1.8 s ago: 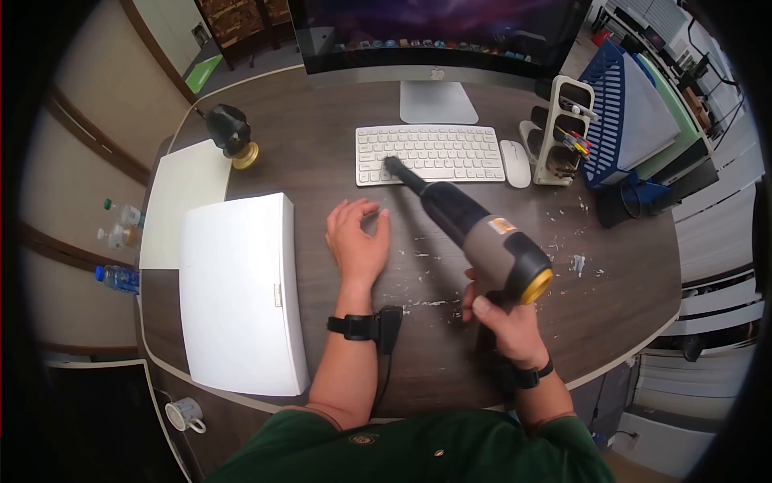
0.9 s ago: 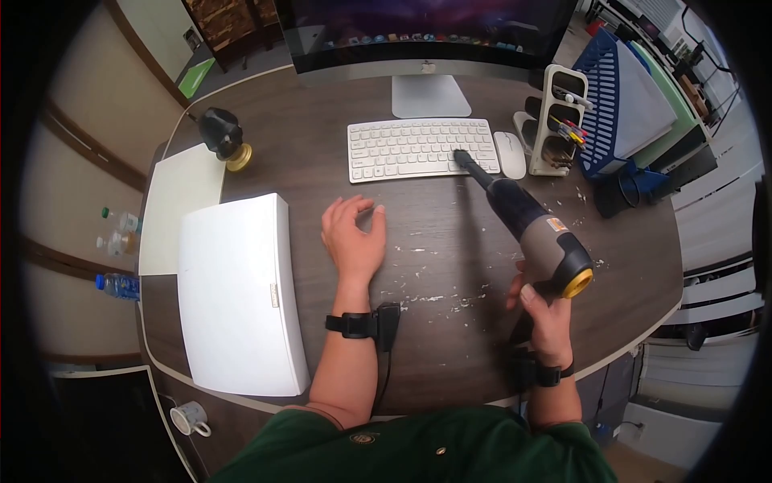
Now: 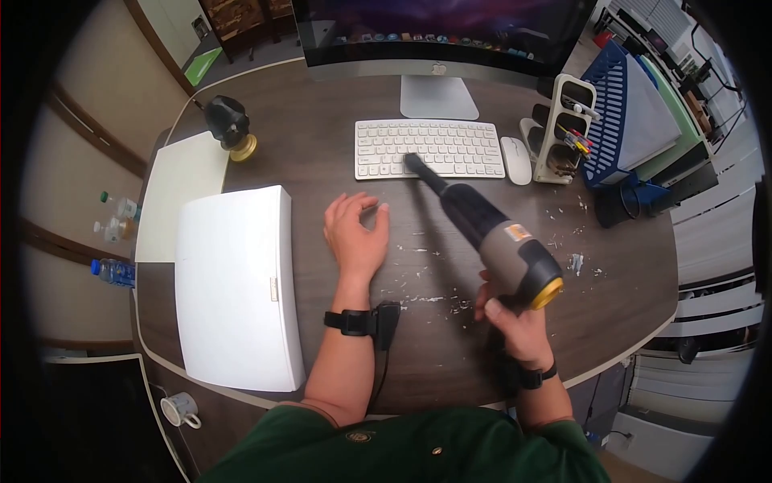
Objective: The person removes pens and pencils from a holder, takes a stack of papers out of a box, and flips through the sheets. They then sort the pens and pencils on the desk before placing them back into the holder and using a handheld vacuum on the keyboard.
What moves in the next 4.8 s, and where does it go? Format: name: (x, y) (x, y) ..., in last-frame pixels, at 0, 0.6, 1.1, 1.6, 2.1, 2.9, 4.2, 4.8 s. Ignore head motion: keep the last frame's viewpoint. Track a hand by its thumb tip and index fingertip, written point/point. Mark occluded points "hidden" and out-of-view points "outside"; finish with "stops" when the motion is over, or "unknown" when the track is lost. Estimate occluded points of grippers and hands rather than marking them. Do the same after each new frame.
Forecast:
black and gray handheld vacuum: (495, 237) (483, 233) (543, 239) (558, 237) (551, 235) (486, 242) (555, 246) (450, 259)
right hand: (485, 306)/(488, 271) (476, 302)/(477, 269) (528, 299)/(531, 269) (547, 296)/(546, 269) (537, 301)/(537, 271) (479, 314)/(479, 276) (538, 307)/(541, 277) (453, 334)/(452, 293)

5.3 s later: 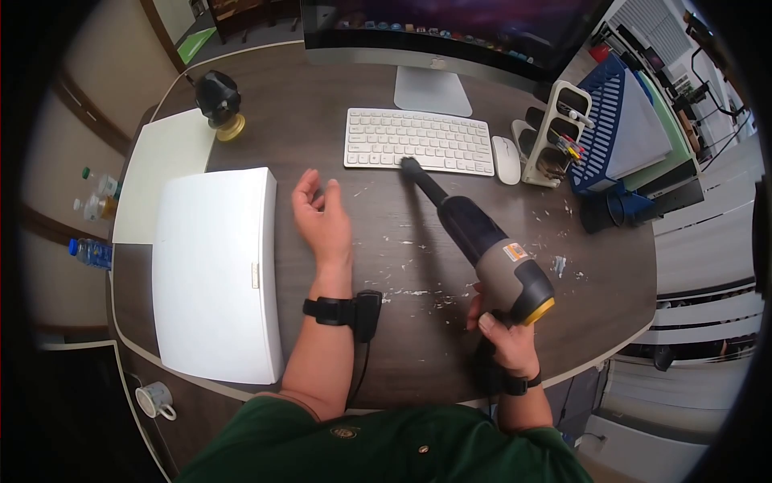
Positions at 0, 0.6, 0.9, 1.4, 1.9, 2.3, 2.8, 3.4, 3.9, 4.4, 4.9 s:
black and gray handheld vacuum: (493, 250) (545, 259) (549, 258) (548, 251) (533, 249) (525, 251) (525, 249) (559, 206) (560, 226) (568, 208) (606, 234)
left hand: (331, 182)/(316, 172) (332, 181)/(315, 171) (333, 181)/(317, 171) (333, 181)/(321, 171) (335, 182)/(326, 174) stops
right hand: (478, 321)/(483, 286) (525, 319)/(532, 289) (530, 319)/(536, 289) (529, 310)/(536, 281) (516, 311)/(522, 279) (507, 314)/(514, 281) (505, 314)/(513, 283) (542, 259)/(547, 238) (540, 281)/(548, 258) (548, 265)/(553, 246) (572, 295)/(583, 279)

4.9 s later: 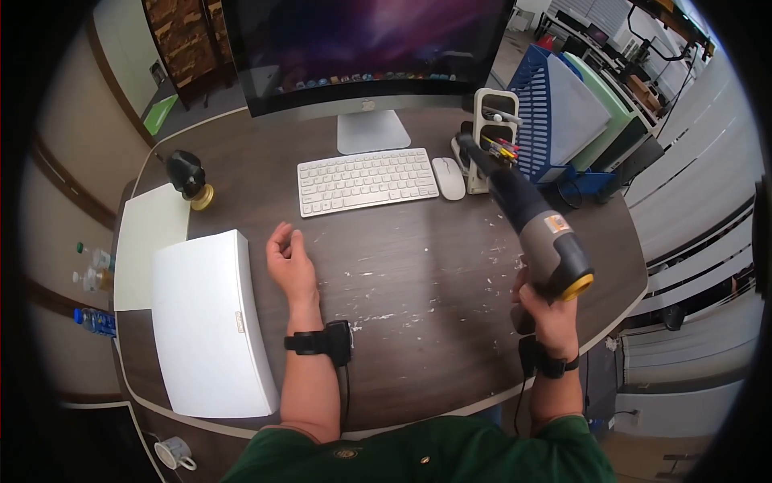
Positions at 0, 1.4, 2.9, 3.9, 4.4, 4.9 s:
black and gray handheld vacuum: (539, 221) (587, 182) (555, 185) (589, 194) (585, 206) (585, 217)
right hand: (519, 287)/(527, 269) (579, 234)/(580, 227) (550, 245)/(553, 236) (575, 243)/(576, 237) (575, 254)/(575, 250) (574, 266)/(576, 260)

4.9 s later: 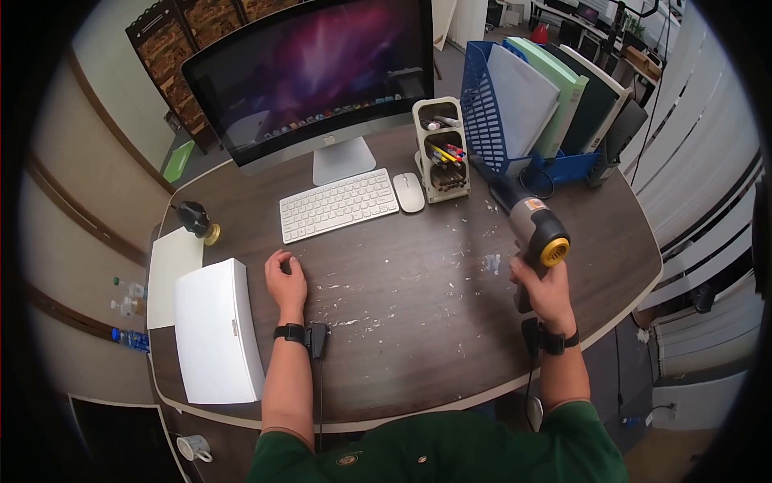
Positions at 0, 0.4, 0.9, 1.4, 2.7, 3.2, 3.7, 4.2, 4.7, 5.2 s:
black and gray handheld vacuum: (523, 208) (517, 220) (476, 192) (473, 203) (501, 217) (520, 213) (518, 233) (525, 240) (486, 243) (476, 244)
right hand: (515, 263)/(520, 255) (505, 287)/(514, 260) (467, 259)/(474, 244) (467, 269)/(472, 252) (492, 274)/(499, 264) (507, 266)/(513, 260) (506, 285)/(512, 278) (511, 292)/(517, 279) (480, 302)/(491, 290) (472, 301)/(479, 288)

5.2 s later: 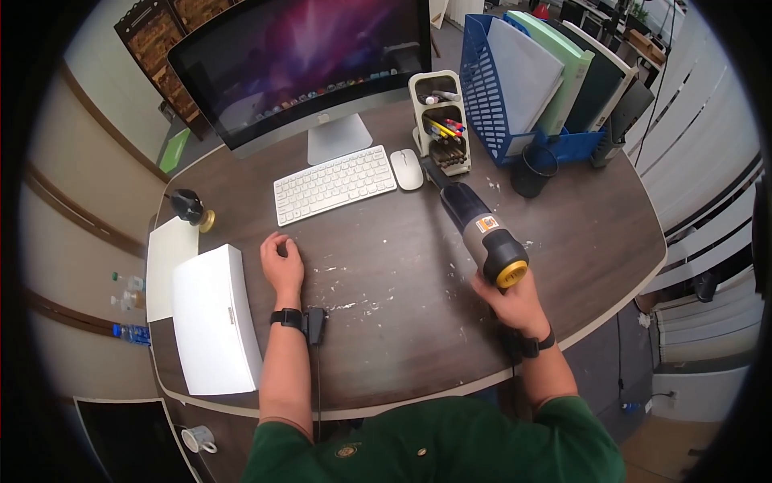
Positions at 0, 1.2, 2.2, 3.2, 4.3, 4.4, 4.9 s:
black and gray handheld vacuum: (478, 223) (522, 226) (518, 234) (525, 236) (498, 272) (492, 273) (508, 244)
right hand: (474, 283)/(481, 270) (508, 278)/(515, 271) (504, 288)/(512, 281) (511, 290)/(519, 282) (496, 331)/(503, 315) (491, 331)/(500, 312) (498, 301)/(507, 283)

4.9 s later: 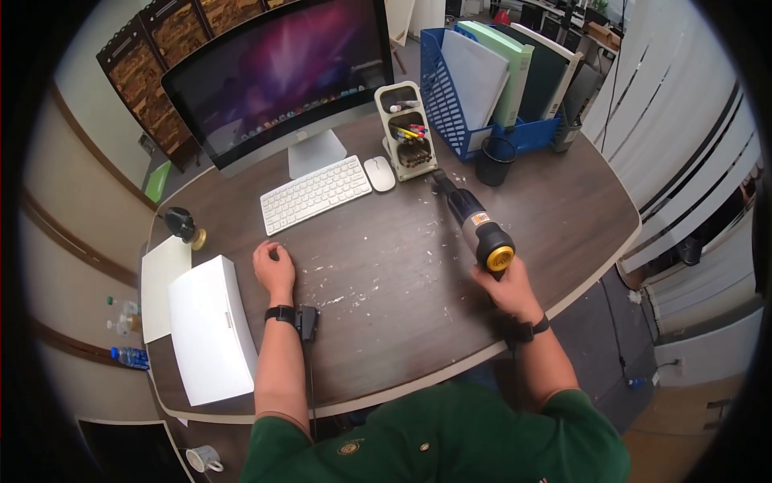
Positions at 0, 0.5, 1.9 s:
black and gray handheld vacuum: (474, 220) (473, 264) (492, 246)
right hand: (473, 272)/(479, 256) (481, 318)/(487, 290) (528, 274)/(515, 247)

